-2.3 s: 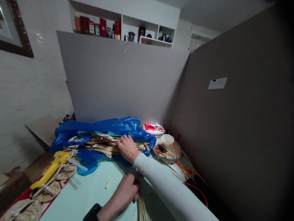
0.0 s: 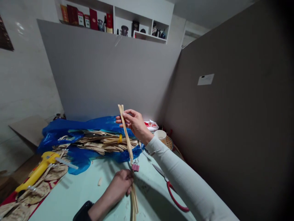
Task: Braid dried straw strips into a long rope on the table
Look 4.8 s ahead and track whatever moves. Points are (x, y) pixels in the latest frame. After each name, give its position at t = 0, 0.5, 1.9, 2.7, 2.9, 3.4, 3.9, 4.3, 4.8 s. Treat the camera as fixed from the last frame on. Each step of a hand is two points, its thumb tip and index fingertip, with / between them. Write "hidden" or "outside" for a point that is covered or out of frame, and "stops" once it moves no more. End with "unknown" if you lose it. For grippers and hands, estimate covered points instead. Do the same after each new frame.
braided straw rope: (130, 167) (131, 156) (131, 157) (130, 155) (131, 153) (131, 153) (130, 153) (131, 155) (131, 156)
right hand: (122, 111)/(123, 114) (124, 133)/(123, 132) (99, 134)/(99, 129) (121, 133)/(121, 129) (120, 132)/(120, 128) (119, 134)/(119, 130) (118, 131)/(118, 127) (111, 135)/(113, 135) (110, 134)/(111, 130)

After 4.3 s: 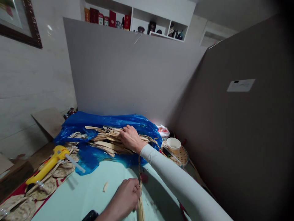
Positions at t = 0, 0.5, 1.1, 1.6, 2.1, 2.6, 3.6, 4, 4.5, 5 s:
braided straw rope: (140, 162) (139, 163) (140, 160) (139, 159) (140, 159) (141, 157) (146, 158) (145, 158) (146, 161) (141, 157)
right hand: (120, 137)/(122, 137) (119, 135)/(120, 131) (121, 136)/(120, 132) (112, 122)/(111, 125) (128, 139)/(129, 135) (135, 130)/(135, 127) (144, 143)/(145, 139) (162, 135)/(159, 137) (163, 137)/(163, 137) (142, 143)/(143, 139)

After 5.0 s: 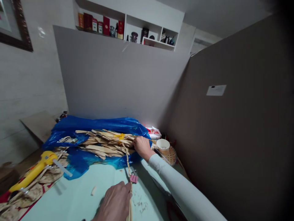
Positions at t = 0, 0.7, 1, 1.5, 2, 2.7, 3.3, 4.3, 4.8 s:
wide straw strip: hidden hidden hidden hidden hidden hidden hidden (108, 131) (99, 128)
left hand: (128, 191)/(131, 195) (119, 173)/(123, 178) (110, 152)/(111, 151) (109, 145)/(114, 145) (110, 145)/(117, 142) (102, 138)/(106, 136) (113, 148)/(115, 141) (106, 130)/(103, 129) (94, 121)/(93, 121)

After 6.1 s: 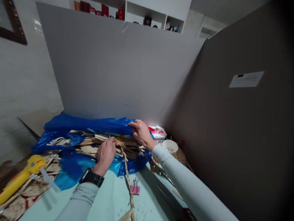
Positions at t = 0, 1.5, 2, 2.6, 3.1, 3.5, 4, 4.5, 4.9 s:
braided straw rope: (126, 167) (138, 177) (152, 152) (149, 157) (151, 167) (147, 179) (134, 174) (142, 188) (142, 188)
pink binder clip: (135, 190) (136, 196) (153, 183) (154, 184) (153, 183) (143, 193) (133, 189) (136, 193) (136, 193)
wide straw strip: (100, 157) (112, 145) (115, 146) (78, 179) outside outside outside outside outside
left hand: (116, 145)/(114, 140) (121, 151)/(119, 145) (122, 153)/(120, 147) (101, 145)/(106, 136) (144, 218)/outside outside outside outside (126, 214)/(130, 184)
right hand: (132, 130)/(127, 128) (135, 181)/(134, 186) (139, 129)/(135, 138) (153, 144)/(151, 149) (159, 180)/(154, 179) (149, 184)/(147, 187) (137, 185)/(134, 181) (150, 210)/(143, 199) unknown

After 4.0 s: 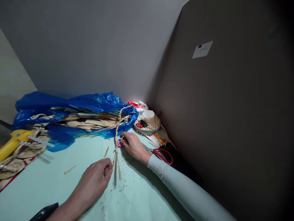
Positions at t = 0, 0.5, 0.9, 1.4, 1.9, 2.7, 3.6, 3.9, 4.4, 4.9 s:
wide straw strip: (99, 172) (90, 190) (101, 184) (118, 161) (121, 154) (121, 157) (122, 160) (121, 155) (96, 149) (97, 150)
thin straw strip: hidden hidden hidden hidden hidden hidden hidden hidden (170, 158) (170, 141)
left hand: (110, 166)/(109, 174) (111, 166)/(108, 175) (107, 139)/(112, 130) (121, 154)/(121, 139) (119, 153)/(113, 137) (125, 161)/(127, 159) (124, 161)/(123, 164) (120, 162)/(117, 166) (93, 147)/(91, 147) (103, 146)/(100, 148)
right hand: (122, 141)/(119, 139) (130, 150)/(126, 145) (102, 196)/(99, 193) (124, 160)/(122, 168) (123, 163)/(125, 162) (122, 163)/(125, 164) (123, 166)/(126, 164) (121, 170)/(124, 167) (184, 165)/(184, 172) (173, 144)/(173, 149)

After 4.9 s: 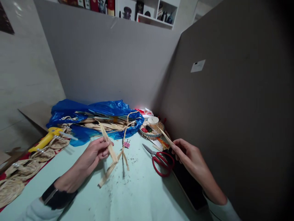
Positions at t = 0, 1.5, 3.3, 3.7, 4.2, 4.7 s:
wide straw strip: (108, 144) (148, 142) (154, 135) (150, 143) (156, 144) (156, 144)
thin straw strip: (170, 142) (173, 133) hidden (170, 135) (172, 131) (173, 134)
left hand: (113, 141)/(111, 144) (157, 140)/(161, 141) (162, 130)/(161, 133) (156, 140)/(155, 144) (161, 144)/(159, 145) (161, 143)/(159, 143)
right hand: (172, 144)/(172, 149) (162, 138)/(160, 140) unknown

